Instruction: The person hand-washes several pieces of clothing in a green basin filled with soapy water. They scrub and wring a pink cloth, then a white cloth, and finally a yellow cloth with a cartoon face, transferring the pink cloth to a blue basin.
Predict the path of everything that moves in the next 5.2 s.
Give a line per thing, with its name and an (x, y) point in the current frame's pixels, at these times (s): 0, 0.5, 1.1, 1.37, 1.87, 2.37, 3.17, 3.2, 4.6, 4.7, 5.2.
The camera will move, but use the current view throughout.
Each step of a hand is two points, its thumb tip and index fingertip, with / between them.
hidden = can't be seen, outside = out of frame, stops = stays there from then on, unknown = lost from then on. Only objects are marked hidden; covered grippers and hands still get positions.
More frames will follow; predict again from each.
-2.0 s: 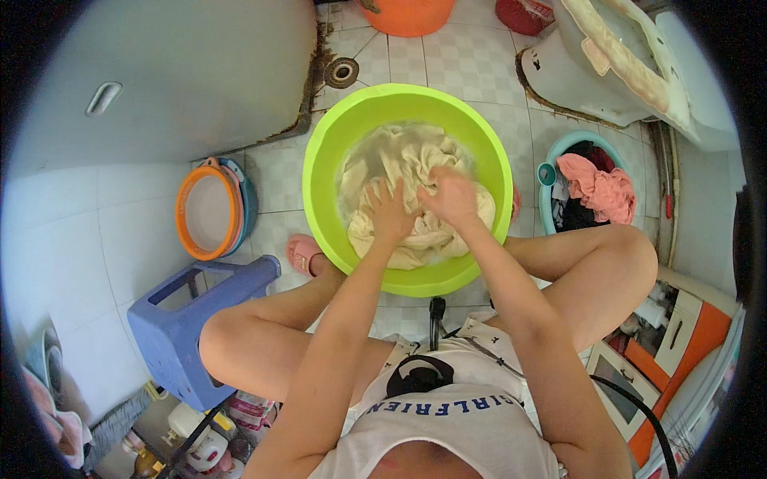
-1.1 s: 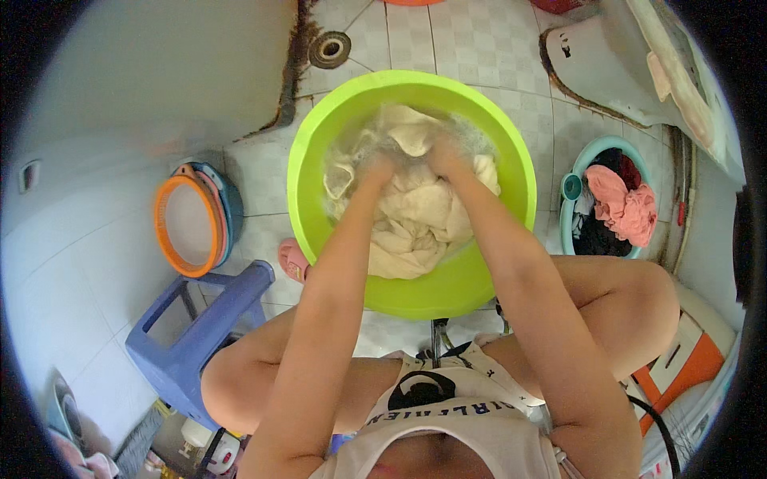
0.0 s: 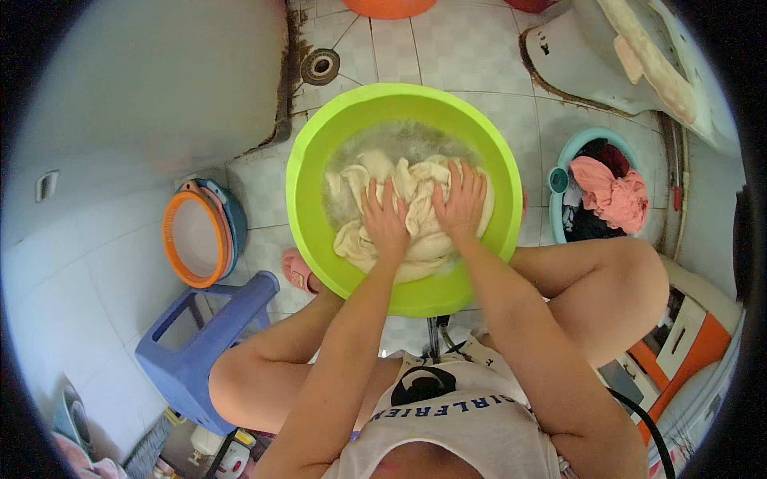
pale yellow garment with cartoon print: (413, 216) (401, 218) (410, 212) (407, 217) (408, 215) (407, 203) (395, 199) (393, 202) (407, 207) (403, 208) (402, 199)
left hand: (401, 201)/(389, 182) (371, 174)/(362, 168) (318, 203)/(342, 191) (389, 207)/(374, 183) (396, 196)/(385, 173) (364, 169)/(341, 161) (347, 205)/(360, 197) (343, 203)/(356, 195) (402, 191)/(377, 167) (395, 187)/(369, 168) (346, 187)/(361, 185)
right hand: (440, 187)/(455, 164) (416, 161)/(425, 164) (344, 218)/(363, 222) (396, 211)/(408, 200) (413, 173)/(439, 148) (417, 146)/(437, 128) (380, 234)/(372, 232) (375, 241)/(364, 239) (420, 178)/(444, 151) (420, 171)/(439, 147) (386, 167)/(398, 151)

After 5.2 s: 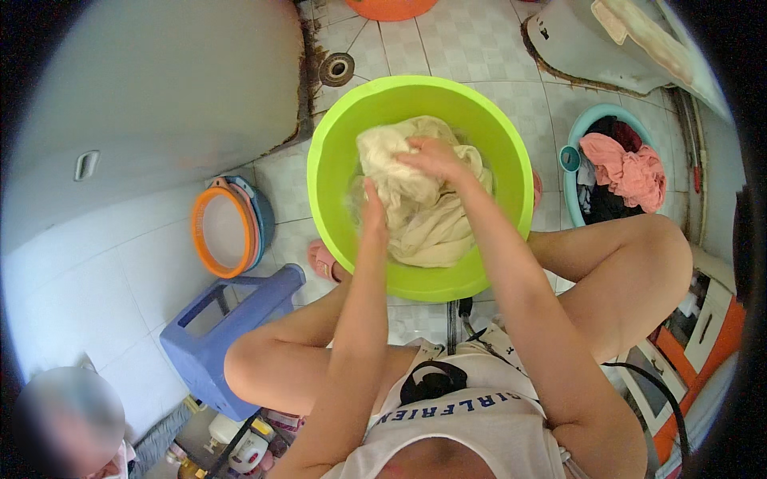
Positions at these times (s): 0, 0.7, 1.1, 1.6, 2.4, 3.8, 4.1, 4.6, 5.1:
left hand: (364, 181)/(379, 180) (415, 183)/(406, 141) (400, 157)/(382, 140) (371, 192)/(389, 182) (382, 174)/(364, 161) (373, 170)/(375, 181) (379, 169)/(340, 164) (414, 211)/(383, 190) (398, 184)/(383, 168)
right hand: (397, 157)/(410, 143) (421, 189)/(427, 157) (408, 146)/(417, 137) (438, 133)/(452, 127) (415, 209)/(413, 197) (458, 154)/(455, 158) (458, 195)/(444, 198) (428, 189)/(426, 151) (414, 169)/(430, 156)

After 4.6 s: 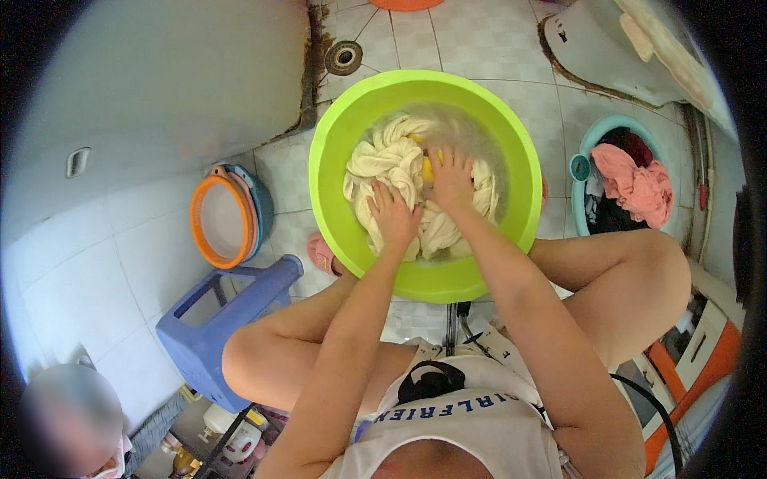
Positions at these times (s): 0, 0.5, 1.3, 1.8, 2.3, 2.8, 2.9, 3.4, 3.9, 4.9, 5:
pale yellow garment with cartoon print: (416, 186) (416, 181) (397, 199) (414, 208) (425, 207) (421, 187) (420, 187) (422, 198) (410, 206) (425, 206) (429, 203)
left hand: (419, 208)/(388, 184) (404, 178)/(389, 161) (302, 206)/(318, 180) (380, 208)/(365, 179) (326, 224)/(323, 204) (404, 203)/(396, 187) (411, 161)/(396, 145) (386, 168)/(397, 167) (339, 214)/(329, 204) (394, 174)/(388, 166) (395, 164)/(390, 159)
right hand: (434, 186)/(435, 147) (422, 164)/(439, 152) (480, 147)/(459, 143) (417, 220)/(400, 222) (518, 137)/(485, 135) (456, 184)/(473, 178) (449, 152)/(465, 143) (445, 169)/(461, 150) (467, 160)/(442, 150) (429, 154)/(440, 131) (438, 147)/(450, 134)

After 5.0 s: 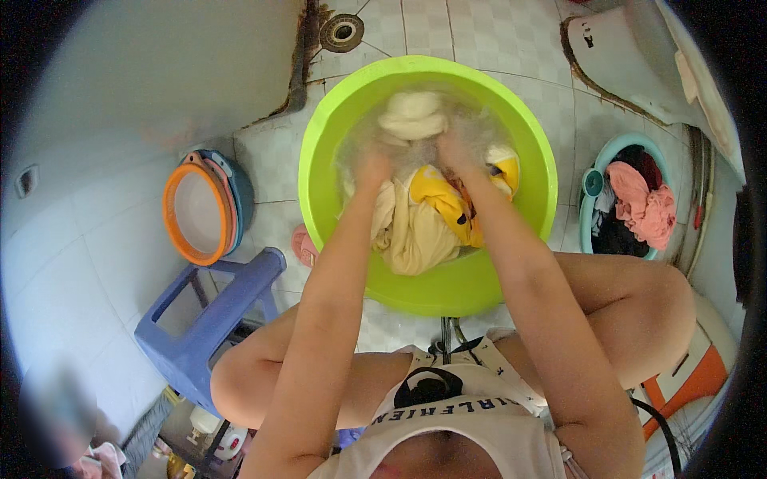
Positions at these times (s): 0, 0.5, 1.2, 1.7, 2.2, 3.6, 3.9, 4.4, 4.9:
pale yellow garment with cartoon print: (422, 198) (421, 195) (423, 185) (427, 197) (426, 214) (423, 191) (431, 188) (429, 187) (421, 196)
left hand: (386, 154)/(380, 148) (350, 195)/(365, 190) (408, 204)/(377, 179) (353, 170)/(374, 168) (356, 217)/(376, 204) (364, 215)/(386, 201) (356, 195)/(356, 187) (419, 189)/(401, 151) (406, 162)/(396, 161)
right hand: (436, 140)/(448, 125) (474, 165)/(479, 162) (406, 176)/(416, 155) (428, 152)/(434, 157) (498, 126)/(472, 123) (441, 145)/(447, 140) (394, 180)/(402, 168) (432, 186)/(455, 152) (434, 157)/(442, 153)

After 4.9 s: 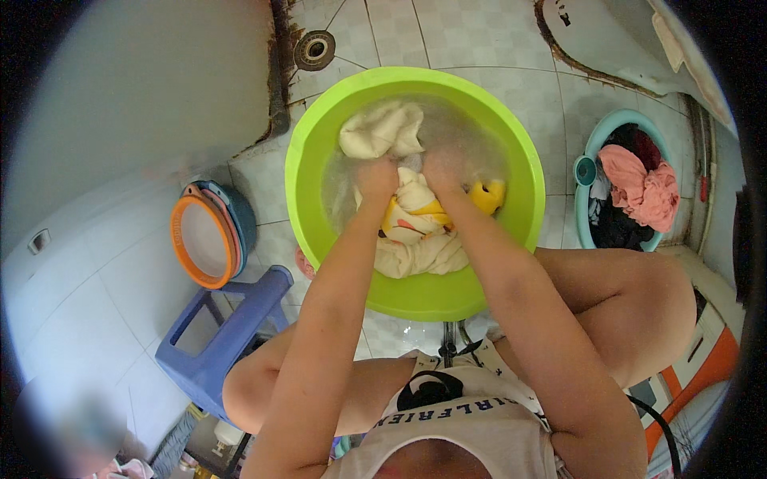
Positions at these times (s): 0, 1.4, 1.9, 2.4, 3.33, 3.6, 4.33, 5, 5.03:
pale yellow garment with cartoon print: (415, 201) (409, 206) (405, 200) (407, 225) (411, 217) (401, 205) (416, 201) (412, 198) (415, 193)
left hand: (394, 169)/(385, 168) (416, 176)/(398, 155) (369, 156)/(380, 156) (399, 203)/(368, 170) (390, 168)/(376, 163) (342, 159)/(353, 156) (412, 178)/(376, 159) (373, 141)/(373, 147) (375, 140)/(374, 145)
right hand: (422, 160)/(431, 154) (432, 178)/(458, 157) (403, 144)/(411, 132) (382, 258)/(388, 257) (447, 156)/(454, 152) (419, 139)/(419, 138) (431, 183)/(454, 147) (412, 133)/(417, 129) (415, 129)/(419, 125)

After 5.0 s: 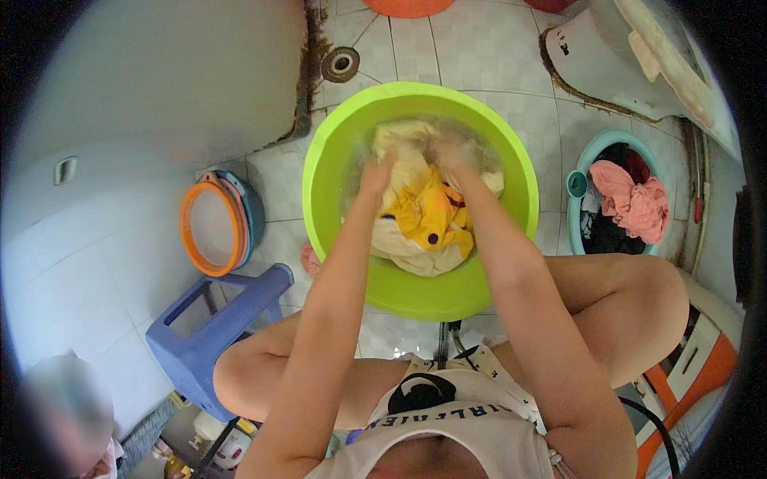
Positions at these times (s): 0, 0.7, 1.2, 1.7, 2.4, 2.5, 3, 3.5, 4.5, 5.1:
pale yellow garment with cartoon print: (422, 204) (419, 211) (422, 206) (420, 206) (420, 213) (417, 210) (416, 196) (424, 202) (413, 319) (414, 265)
left hand: (391, 150)/(389, 155) (392, 227)/(377, 208) (425, 203)/(404, 170) (415, 177)/(397, 164) (421, 253)/(402, 228) (421, 251)/(399, 225) (423, 199)/(398, 181) (410, 213)/(398, 218) (270, 282)/(292, 230) (323, 199)/(327, 176)
right hand: (428, 144)/(432, 142) (435, 207)/(463, 205) (428, 169)/(446, 151) (436, 144)/(448, 147) (434, 221)/(467, 193) (428, 218)/(461, 188) (433, 163)/(452, 155) (456, 163)/(467, 170) (349, 268)/(349, 222) (373, 190)/(390, 162)

